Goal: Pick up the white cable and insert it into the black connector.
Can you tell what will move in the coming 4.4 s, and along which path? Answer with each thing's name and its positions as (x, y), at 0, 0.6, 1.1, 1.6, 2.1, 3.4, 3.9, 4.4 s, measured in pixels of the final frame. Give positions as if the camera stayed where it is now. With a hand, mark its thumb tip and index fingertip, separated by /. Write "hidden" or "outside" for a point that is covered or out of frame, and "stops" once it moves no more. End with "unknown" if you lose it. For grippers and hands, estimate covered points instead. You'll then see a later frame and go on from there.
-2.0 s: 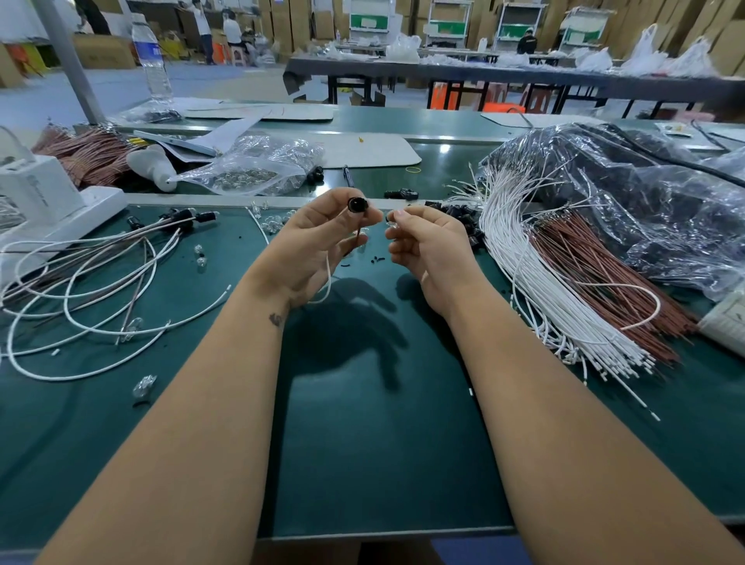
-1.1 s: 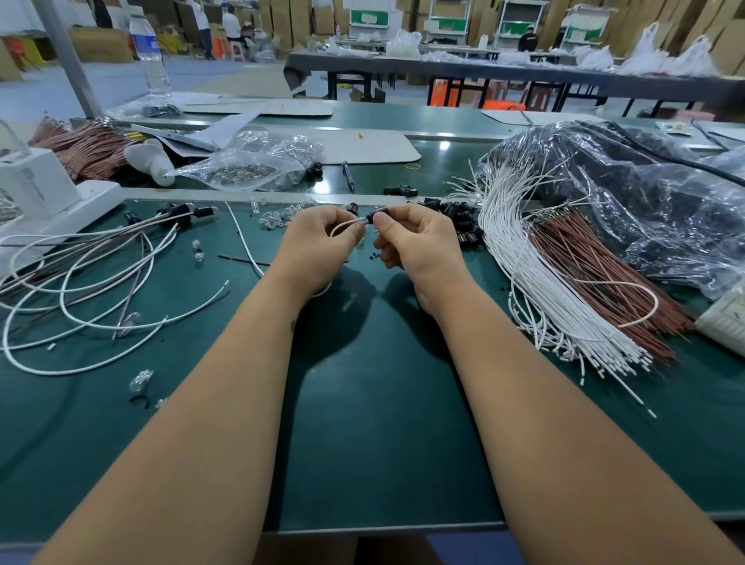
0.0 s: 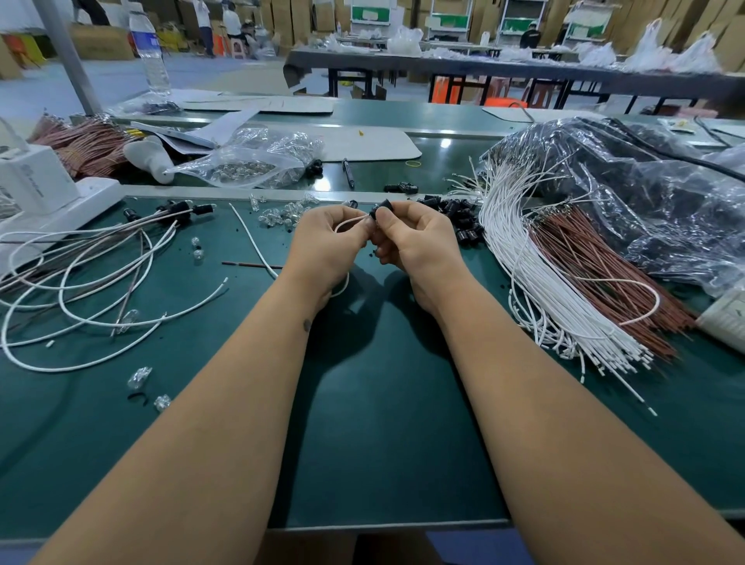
black connector socket: (380, 211) (379, 212) (378, 213) (383, 208) (380, 212) (375, 226) (378, 221) (369, 222)
white cable: (343, 287) (339, 286) (340, 287) (340, 286) (336, 288) (252, 261) (250, 265) (245, 268)
brown cable: (249, 264) (246, 265) (248, 267) (253, 265) (255, 266) (240, 278) (241, 281) (232, 285)
left hand: (371, 220)/(377, 228) (367, 225)/(371, 228) (370, 222)/(372, 227) (378, 222)/(381, 224) (375, 224)/(376, 229) (359, 229)/(363, 220) (364, 227)/(368, 227) (356, 231)/(359, 235)
right hand: (377, 213)/(373, 215) (377, 215)/(375, 218) (377, 216)/(374, 218) (379, 211)/(374, 218) (378, 215)/(374, 221) (392, 216)/(392, 222) (397, 212)/(394, 218) (406, 227)/(395, 224)

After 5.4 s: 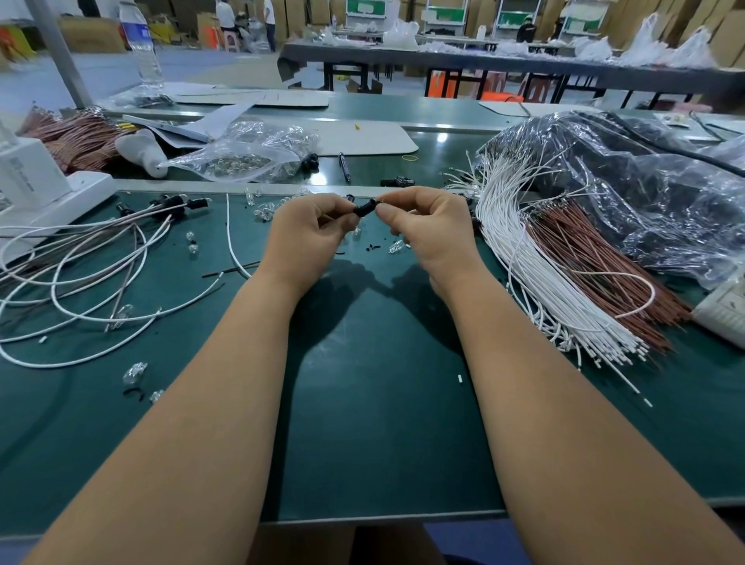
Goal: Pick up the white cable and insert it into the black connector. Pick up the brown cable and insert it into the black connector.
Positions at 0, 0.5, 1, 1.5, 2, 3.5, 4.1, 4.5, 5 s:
black connector socket: (364, 209) (333, 205) (337, 180) (370, 189) (399, 189) (358, 198) (360, 195) (365, 218) (370, 210)
white cable: (239, 263) (223, 265) (229, 263) (318, 281) (331, 277) (245, 273) (244, 273) (233, 275) (234, 270)
brown cable: (231, 270) (404, 181) (439, 304) stops
brown cable: hidden hidden hidden hidden hidden (603, 62) (431, 186) (468, 168) (472, 167)
left hand: (355, 219)/(362, 219) (317, 212)/(319, 219) (332, 198)/(341, 206) (358, 204)/(375, 208) (370, 237)/(375, 237) (348, 209)/(356, 218) (351, 205)/(357, 213) (351, 222)/(358, 227) (355, 214)/(359, 212)
right hand: (376, 209)/(378, 201) (500, 167)/(503, 162) (460, 206)/(466, 176) (381, 181)/(371, 180) (405, 172)/(395, 189) (578, 106)/(574, 103) (390, 200)/(390, 203) (434, 181)/(427, 186) (434, 185)/(429, 189)

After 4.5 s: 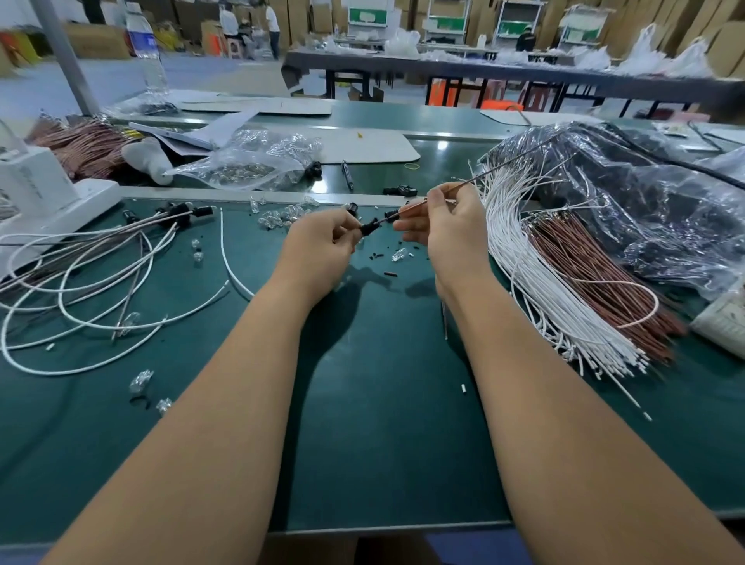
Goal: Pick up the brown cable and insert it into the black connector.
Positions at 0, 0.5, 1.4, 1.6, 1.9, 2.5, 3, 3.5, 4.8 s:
black connector socket: (369, 227) (374, 220) (372, 212) (376, 223) (378, 222) (378, 217) (411, 209) (377, 220) (379, 217)
white cable: (237, 283) (239, 278) (249, 266) (250, 266) (250, 267) (249, 268) (341, 228) (253, 258) (249, 265)
brown cable: (471, 179) (476, 178) (473, 171) (481, 162) (496, 160) (423, 198) (364, 222) (349, 225) (237, 275)
left hand: (355, 231)/(362, 236) (359, 223)/(363, 222) (357, 216)/(364, 222) (362, 227)/(369, 231) (363, 225)/(368, 232) (363, 221)/(366, 224) (313, 234)/(309, 244) (355, 226)/(365, 211) (365, 222)/(369, 228)
right hand: (437, 191)/(431, 196) (437, 195)/(433, 199) (435, 191)/(429, 187) (439, 188)/(433, 184) (447, 188)/(441, 183) (392, 209)/(381, 210) (412, 203)/(412, 212) (375, 218)/(376, 222) (398, 204)/(397, 215)

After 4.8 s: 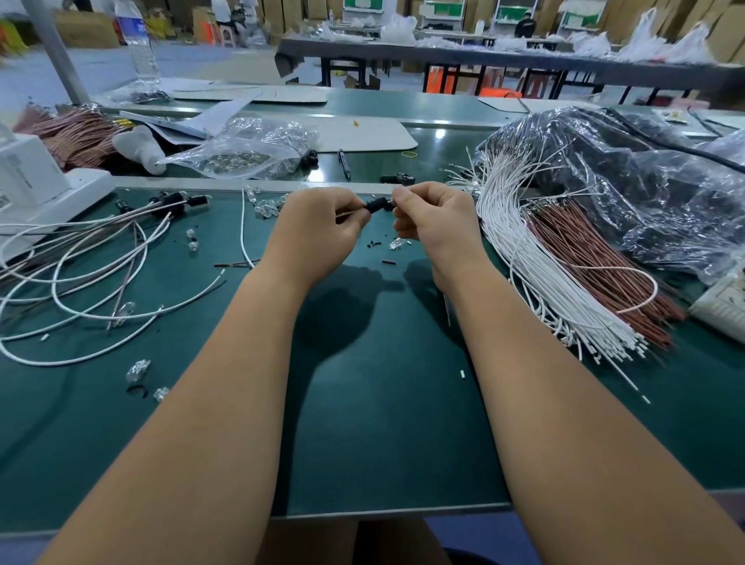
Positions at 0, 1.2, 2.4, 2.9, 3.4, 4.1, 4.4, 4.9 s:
brown cable: (233, 264) (240, 264) (230, 275) (223, 274) (216, 285) (216, 283) stops
small clear bulb: (398, 242) (398, 242) (398, 242) (398, 242) (397, 241) (387, 208) (388, 209) (390, 218)
left hand: (362, 210)/(367, 216) (365, 210)/(370, 223) (364, 209)/(367, 225) (361, 218)/(372, 221) (354, 212)/(359, 223) (358, 218)/(367, 230) (361, 218)/(369, 230) (367, 222)/(374, 235)
right hand: (395, 191)/(394, 203) (399, 198)/(396, 197) (380, 208)/(381, 209) (384, 209)/(384, 209) (399, 231)/(389, 233) (392, 194)/(391, 202) (394, 197)/(393, 209) (393, 204)/(391, 215)

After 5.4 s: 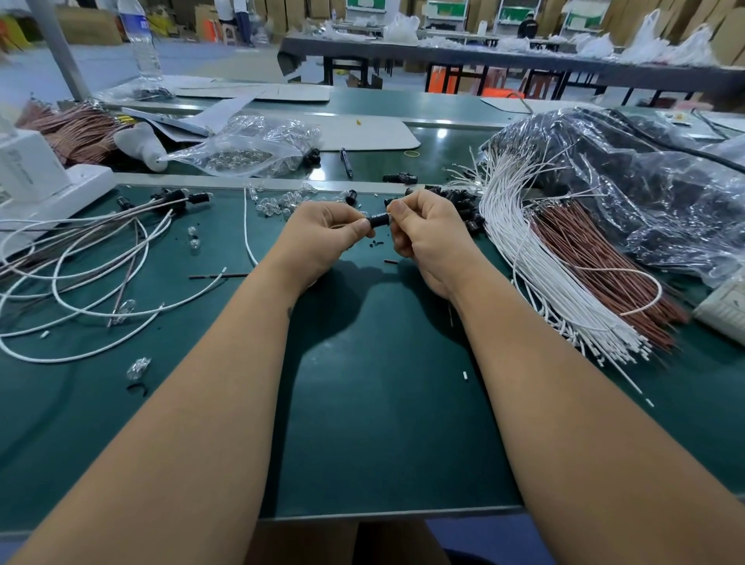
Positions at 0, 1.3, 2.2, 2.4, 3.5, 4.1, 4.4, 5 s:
black connector socket: (380, 220) (380, 222) (359, 205) (362, 207) (380, 202) stops
brown cable: (220, 276) (222, 274) (222, 286) (223, 288) (229, 285) (236, 279) (230, 278) (231, 291)
left hand: (368, 222)/(374, 234) (368, 223)/(377, 238) (358, 207)/(371, 217) (348, 206)/(369, 216) (371, 218)/(363, 221) (371, 215)/(366, 229) (364, 212)/(377, 220) (375, 218)/(370, 226)
right hand: (393, 204)/(393, 216) (391, 206)/(392, 217) (396, 200)/(394, 197) (389, 202)/(390, 201) (380, 204)/(388, 211) (384, 210)/(391, 215) (382, 209)/(386, 214) (386, 212)/(385, 214)

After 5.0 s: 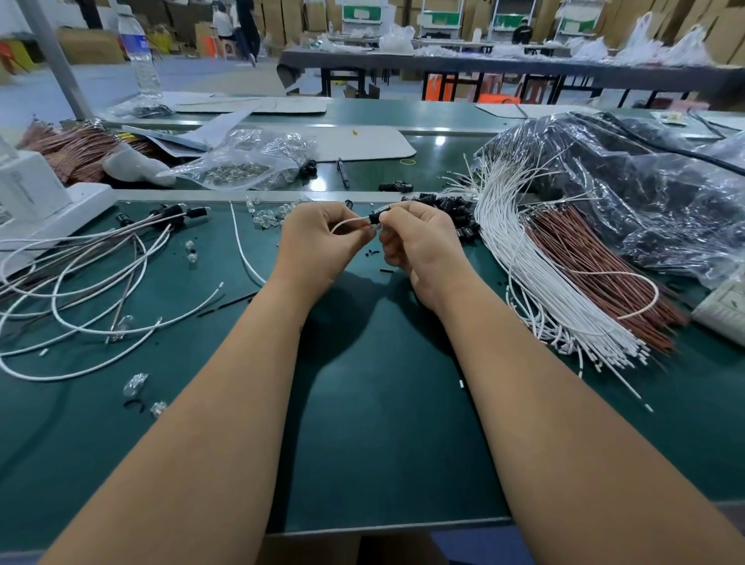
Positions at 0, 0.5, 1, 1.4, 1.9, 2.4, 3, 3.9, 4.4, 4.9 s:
black connector socket: (377, 217) (358, 208) (371, 228) (368, 234) (369, 220) (374, 227) (373, 229) (372, 229) (380, 215) (423, 192)
white cable: (249, 267) (240, 268) (244, 262) (246, 260) (239, 265) (239, 265) (239, 265) (240, 268) (249, 270) (259, 243)
brown cable: (229, 304) (224, 292) (249, 258) (255, 253) (248, 250) (244, 252) (243, 251) (244, 251) (253, 255) (387, 208)
small clear bulb: hidden (379, 212) (399, 222) (401, 222) (386, 215) (389, 224) (387, 225) hidden hidden hidden
left hand: (370, 228)/(366, 235) (360, 222)/(371, 207) (370, 235)/(389, 215) (373, 244)/(393, 234) (357, 223)/(366, 239) (366, 226)/(373, 246) (362, 225)/(369, 245) (363, 226)/(367, 244) (365, 213)/(377, 232) (361, 216)/(372, 239)
right hand: (381, 221)/(380, 224) (385, 223)/(376, 209) (402, 217)/(396, 215) (399, 216)/(401, 216) (392, 214)/(388, 212) (393, 216)/(391, 215) (385, 216)/(386, 222) (383, 213)/(391, 228) (407, 187)/(384, 210) (434, 186)/(429, 189)

